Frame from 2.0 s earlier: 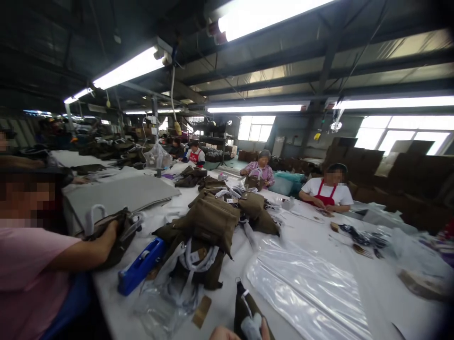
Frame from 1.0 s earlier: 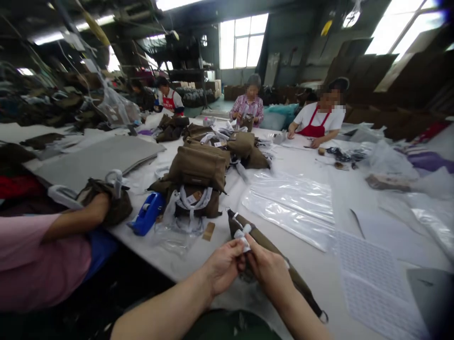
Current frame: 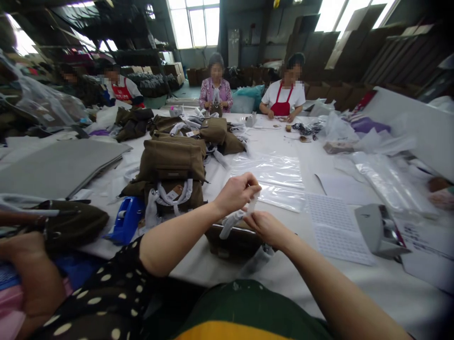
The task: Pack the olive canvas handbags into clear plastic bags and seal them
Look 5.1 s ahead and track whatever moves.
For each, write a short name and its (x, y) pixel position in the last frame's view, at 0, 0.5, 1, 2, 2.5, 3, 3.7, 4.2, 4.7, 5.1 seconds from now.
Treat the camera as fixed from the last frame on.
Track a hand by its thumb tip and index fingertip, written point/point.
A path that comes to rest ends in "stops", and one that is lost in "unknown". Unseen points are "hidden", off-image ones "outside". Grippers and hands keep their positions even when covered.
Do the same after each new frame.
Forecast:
olive canvas handbag with wrapped handles: (236, 240) (238, 241) (246, 232) (258, 240) (259, 245) (259, 264) (257, 255) hidden hidden hidden
left hand: (260, 188)/(256, 190) (250, 207)/(246, 214) (223, 173)/(224, 172) (252, 230)/(248, 215) (248, 224)/(245, 212) (250, 247)/(255, 235) (251, 217)/(255, 212) (246, 164)/(245, 161) (251, 185)/(254, 186) (254, 187)/(251, 184)
right hand: (244, 217)/(243, 220) (248, 223)/(252, 223) (247, 195)/(247, 191) (307, 281)/(319, 285) (279, 233)/(275, 221) (280, 252)/(268, 235) (272, 230)/(274, 214) (268, 204)/(267, 197) (264, 178)/(254, 170) (258, 183)/(256, 183)

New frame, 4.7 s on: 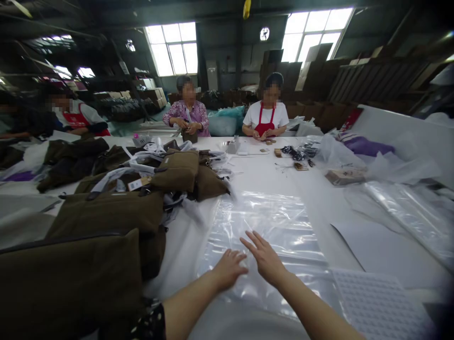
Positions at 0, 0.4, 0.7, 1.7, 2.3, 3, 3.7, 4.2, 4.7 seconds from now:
clear plastic bag: (262, 250) (260, 252) (261, 260) outside outside outside outside outside outside
left hand: (243, 277)/(249, 274) (248, 279)/(242, 266) (247, 289)/(243, 258) outside outside outside unknown
right hand: (263, 259)/(245, 242) (255, 265)/(252, 263) (261, 262)/(261, 265) outside outside outside outside unknown

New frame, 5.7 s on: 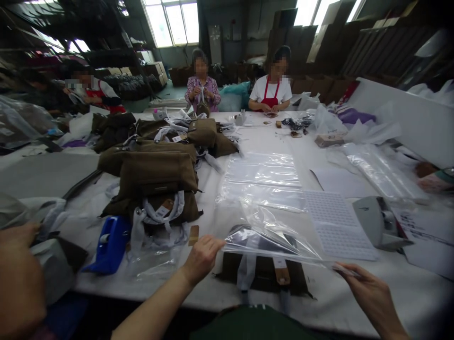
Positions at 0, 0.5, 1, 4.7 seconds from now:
clear plastic bag: (270, 236) (271, 250) (272, 239) (267, 232)
left hand: (217, 247)/(228, 245) (226, 262)/(213, 263) (237, 235)/(227, 242) (236, 240)/(235, 231)
right hand: (335, 269)/(334, 266) (343, 278)/(346, 276) (340, 245)/(366, 232) (313, 261)/(305, 254)

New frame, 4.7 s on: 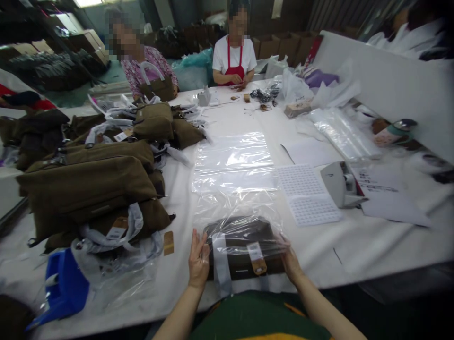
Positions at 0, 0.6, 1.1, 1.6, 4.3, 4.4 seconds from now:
olive canvas handbag with wrapped handles: (241, 249) (241, 249) (241, 249) (241, 249) (232, 326) (230, 316)
clear plastic bag: (240, 225) (240, 224) (238, 221) (237, 221) outside (229, 332)
left hand: (207, 244)/(207, 234) (205, 250)/(205, 239) (205, 249)/(205, 239) (206, 247)/(201, 238) (137, 307)/(151, 292) (137, 305)/(149, 288)
right hand: (286, 242)/(280, 233) (318, 260)/(311, 265) (276, 246)/(274, 246) (289, 255)/(294, 240) outside/(274, 328) (280, 339)/(264, 308)

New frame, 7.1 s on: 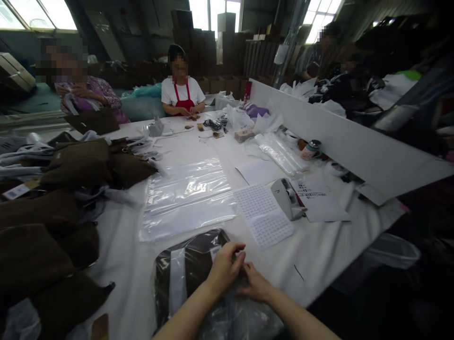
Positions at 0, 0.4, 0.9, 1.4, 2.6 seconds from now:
olive canvas handbag with wrapped handles: (193, 274) (197, 261) (197, 261) (197, 261) (204, 278)
clear plastic bag: (202, 293) (204, 267) (204, 267) (204, 267) (210, 306)
left hand: (243, 252)/(245, 246) (268, 216)/(262, 209) (275, 219)/(272, 213) (281, 215)/(275, 216) (181, 288)/(179, 272)
right hand: (244, 286)/(240, 259) (280, 221)/(277, 220) (279, 219)/(277, 218) (278, 219)/(277, 222) (186, 250)/(195, 251)

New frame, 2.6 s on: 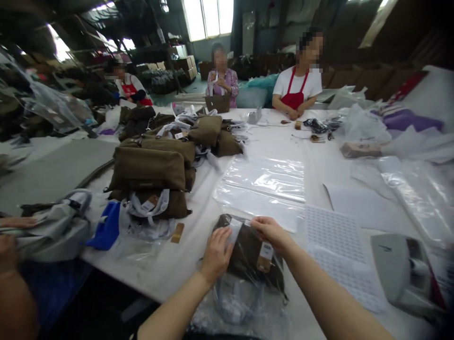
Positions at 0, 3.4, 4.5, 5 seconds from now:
olive canvas handbag with wrapped handles: (247, 255) outside (266, 318) hidden
clear plastic bag: (243, 279) outside outside hidden
left hand: (233, 246)/(235, 234) outside (272, 337)/(273, 309) unknown
right hand: (249, 223)/(254, 229) (326, 310)/(299, 285) outside outside

